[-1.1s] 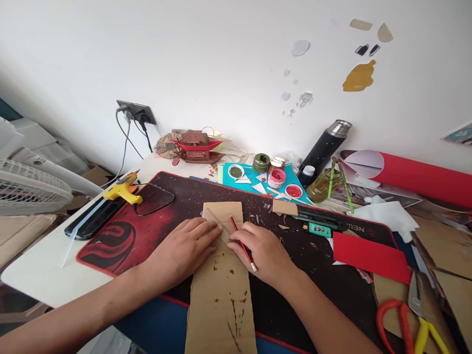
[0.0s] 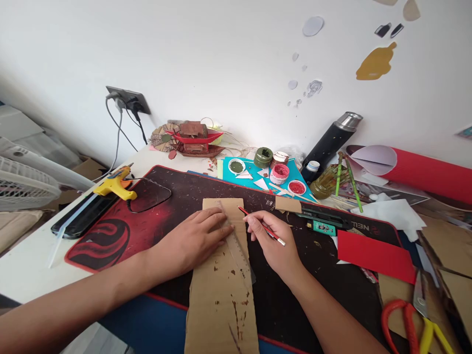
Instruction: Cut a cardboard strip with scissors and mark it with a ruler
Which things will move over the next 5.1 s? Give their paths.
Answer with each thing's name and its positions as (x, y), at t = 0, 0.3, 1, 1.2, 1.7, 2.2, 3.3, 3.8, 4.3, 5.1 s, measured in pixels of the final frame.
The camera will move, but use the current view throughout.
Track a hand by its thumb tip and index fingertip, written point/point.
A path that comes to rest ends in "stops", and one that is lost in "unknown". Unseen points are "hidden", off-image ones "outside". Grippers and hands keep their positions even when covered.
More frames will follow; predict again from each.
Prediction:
clear plastic ruler: (235, 242) (233, 242) (227, 244) (227, 243) (228, 242) (226, 244) (231, 237) (227, 236) (220, 232) (231, 216)
red pencil: (262, 226) (262, 226) (263, 223) (262, 223) (262, 223) (263, 224) (265, 228) (255, 233) (241, 235) (259, 218)
left hand: (221, 239)/(235, 228) (221, 241)/(235, 230) (220, 242)/(231, 228) (220, 242)/(231, 226) (222, 241)/(232, 225) (223, 245)/(230, 226) (203, 214)/(199, 221) (199, 213)/(194, 211) (198, 208)/(188, 216) (216, 235)/(223, 223)
right hand: (248, 216)/(244, 224) (249, 215)/(245, 225) (252, 211)/(245, 222) (253, 211)/(245, 222) (253, 210)/(244, 222) (254, 211)/(245, 221) (253, 221)/(247, 231) (242, 231)/(239, 235) (228, 253)/(227, 236) (254, 220)/(247, 216)

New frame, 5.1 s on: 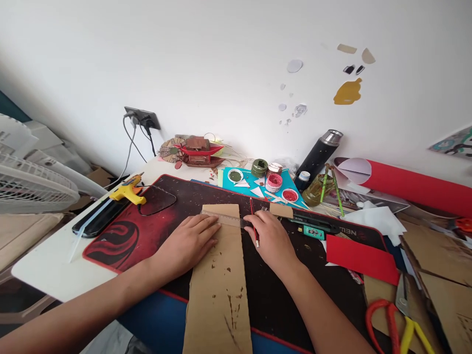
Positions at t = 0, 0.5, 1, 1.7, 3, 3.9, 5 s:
clear plastic ruler: (229, 220) (226, 213) (226, 208) stops
red pencil: (254, 222) (254, 212) (253, 207) stops
left hand: (214, 237)/(222, 226) (219, 237)/(222, 218) (221, 232)/(223, 216) (223, 236)/(227, 220) stops
right hand: (249, 224)/(243, 221) (247, 213)/(242, 210) (246, 209)/(242, 205) stops

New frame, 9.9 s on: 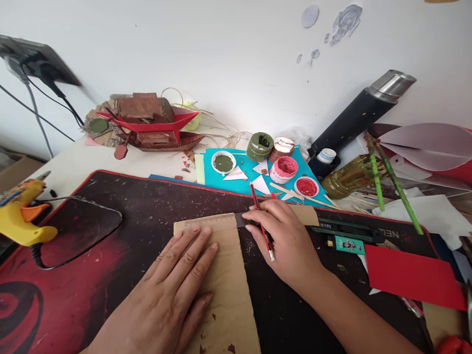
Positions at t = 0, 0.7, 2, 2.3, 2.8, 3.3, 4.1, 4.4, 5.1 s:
red pencil: (262, 221) (269, 225) (257, 205) stops
right hand: (251, 222)/(242, 218) (254, 217)/(240, 213) (247, 184)/(243, 212) (245, 185)/(241, 212) stops

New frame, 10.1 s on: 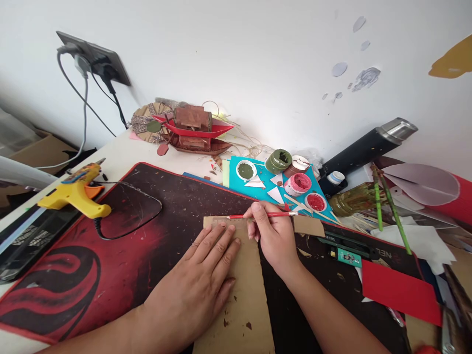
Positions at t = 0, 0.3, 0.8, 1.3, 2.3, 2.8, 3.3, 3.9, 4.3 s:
clear plastic ruler: (236, 223) (236, 224) (236, 223) (236, 223) (237, 224) (237, 223) (239, 223) (240, 237) (241, 253)
red pencil: (263, 215) (262, 215) (261, 215) (261, 216) (264, 215) (268, 215) (282, 216) (285, 218) (284, 221)
left hand: (228, 273)/(241, 241) (229, 274)/(241, 241) (229, 274)/(241, 241) (229, 274)/(241, 241) (229, 274)/(241, 242) (228, 274)/(241, 242) (227, 272)/(241, 242) (229, 280)/(244, 259) (234, 297)/(248, 274)
right hand: (254, 199)/(246, 219) (254, 200)/(246, 219) (251, 201)/(245, 220) (252, 201)/(245, 220) (257, 200)/(248, 218) (264, 198)/(252, 216) (280, 198)/(265, 215) (280, 202)/(267, 219) (280, 205)/(267, 222)

